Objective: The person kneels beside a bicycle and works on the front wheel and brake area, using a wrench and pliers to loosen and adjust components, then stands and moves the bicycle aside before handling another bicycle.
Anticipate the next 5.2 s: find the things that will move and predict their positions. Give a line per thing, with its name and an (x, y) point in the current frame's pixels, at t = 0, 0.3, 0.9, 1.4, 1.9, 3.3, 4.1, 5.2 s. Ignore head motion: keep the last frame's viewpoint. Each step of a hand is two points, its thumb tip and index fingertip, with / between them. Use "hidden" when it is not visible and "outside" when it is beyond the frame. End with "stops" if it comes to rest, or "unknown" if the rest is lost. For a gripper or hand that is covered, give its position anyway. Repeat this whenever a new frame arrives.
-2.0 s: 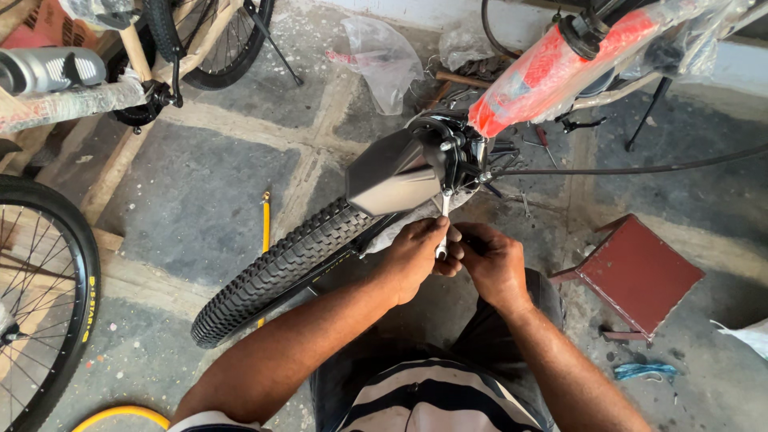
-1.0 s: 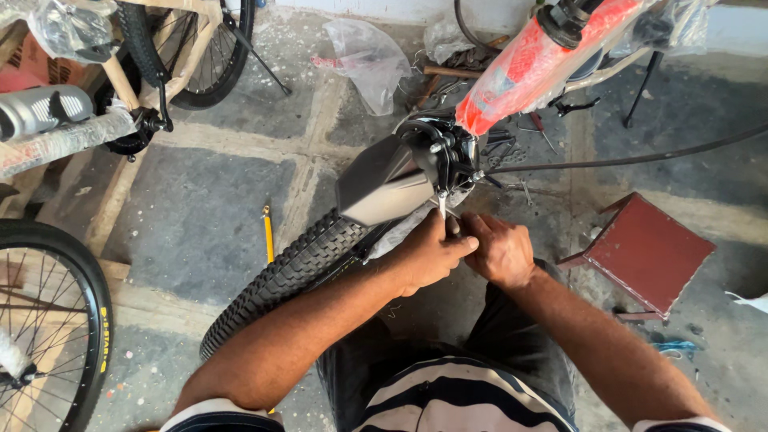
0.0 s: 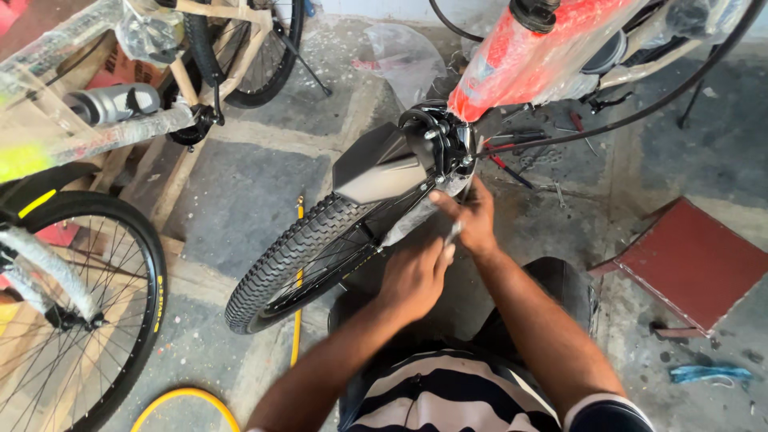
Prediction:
small silver wrench: (452, 234) (256, 273) (264, 250) (273, 264) (270, 263) (264, 258) (264, 264) (471, 225)
red plastic-wrapped bicycle: (449, 137) (446, 136) (450, 136) (443, 140) (443, 139) (422, 146) (408, 156) (456, 132)
slim grey metal tool: hidden hidden hidden (440, 358) (440, 358) (433, 203) (429, 258) hidden
left hand: (445, 253)/(440, 254) (283, 262)/(287, 250) (273, 249)/(274, 245) (279, 258)/(280, 252) (275, 257)/(280, 254) (275, 255)/(278, 253) (272, 257)/(277, 250) (441, 194)/(422, 167)
right hand: (433, 195)/(446, 179) (421, 187)/(435, 174) (429, 181)/(441, 168) (440, 185)/(453, 168) (450, 192)/(459, 181) (449, 209)/(440, 208) (444, 272)/(450, 269) (471, 229)/(469, 227)

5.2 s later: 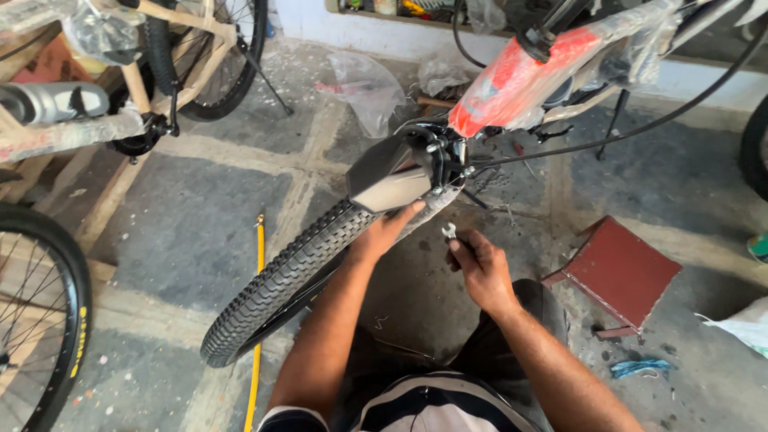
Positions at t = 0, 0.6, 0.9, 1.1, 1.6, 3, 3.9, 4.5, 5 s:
small silver wrench: (452, 238) (458, 202) (456, 211) (455, 205) (454, 203) (448, 211) (480, 215) (469, 198) (449, 214)
left hand: (424, 208)/(405, 183) (431, 196)/(428, 154) (427, 190)/(431, 159) (429, 190)/(435, 154) (428, 196)/(433, 155) (432, 195)/(432, 161) (427, 194)/(426, 163) (430, 190)/(427, 159) (422, 195)/(420, 167)
right hand: (453, 242)/(450, 240) (452, 205)/(457, 202) (445, 211)/(448, 209) (447, 203)/(452, 199) (445, 203)/(453, 201) (452, 213)/(458, 198) (455, 202)/(460, 194) (442, 194)/(453, 199) (425, 216)/(426, 217)

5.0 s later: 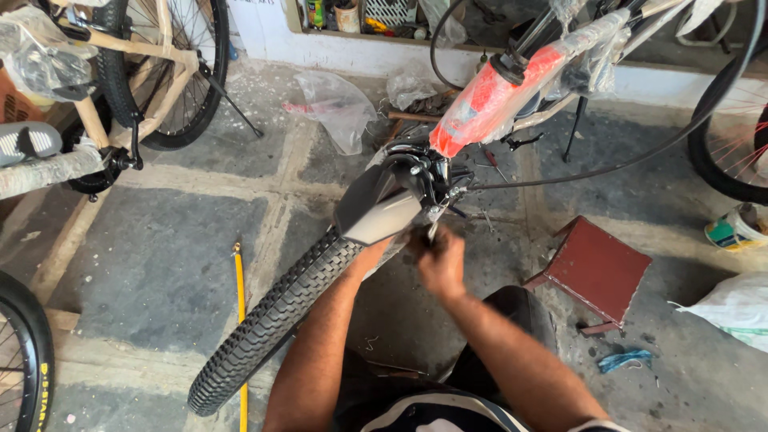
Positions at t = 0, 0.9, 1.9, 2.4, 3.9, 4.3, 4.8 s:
small silver wrench: (432, 232) (521, 185) (444, 225) (465, 216) hidden (470, 235) (423, 244)
left hand: (405, 216)/(401, 189) (408, 209)/(407, 182) (413, 194)/(409, 162) (411, 204)/(408, 168) (413, 213)/(391, 167) (408, 217)/(393, 174) (410, 211)/(393, 168)
right hand: (408, 235)/(410, 236) (477, 186)/(484, 176) (432, 213)/(430, 200) (429, 210)/(434, 211) outside (437, 220)/(440, 209) (405, 250)/(405, 246)

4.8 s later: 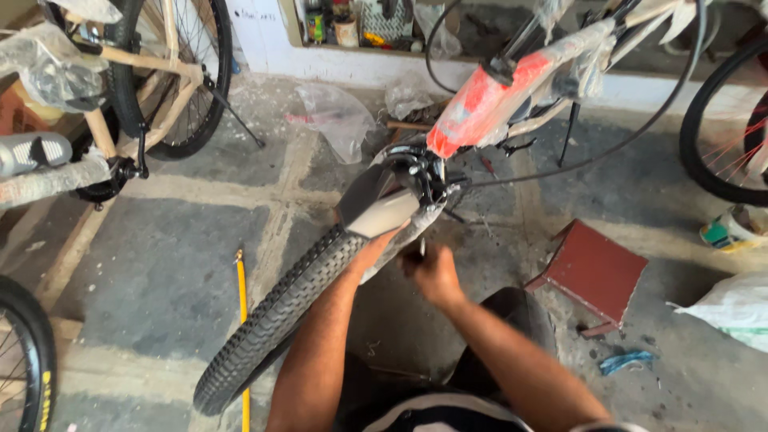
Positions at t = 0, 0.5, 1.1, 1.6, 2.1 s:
small silver wrench: (422, 247) (527, 179) (459, 230) (452, 221) (444, 218)
left hand: (409, 212)/(392, 171) (402, 222)/(391, 197) (405, 208)/(400, 185) (419, 186)/(418, 173) (419, 185)/(416, 173)
right hand: (405, 253)/(405, 249) (488, 169)/(487, 172) (426, 221)/(429, 216) (429, 216)/(432, 217) (429, 214)/(430, 212)

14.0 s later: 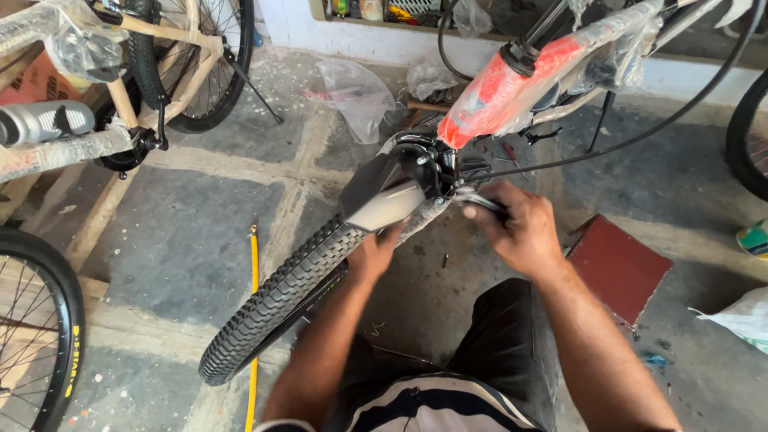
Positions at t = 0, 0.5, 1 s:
small silver wrench: (482, 202) (475, 218) (459, 203)
left hand: (409, 219)/(390, 195) (429, 211)/(429, 197) (433, 206)/(420, 193)
right hand: (470, 213)/(484, 204) (462, 218)/(463, 228) (445, 208)/(451, 198)

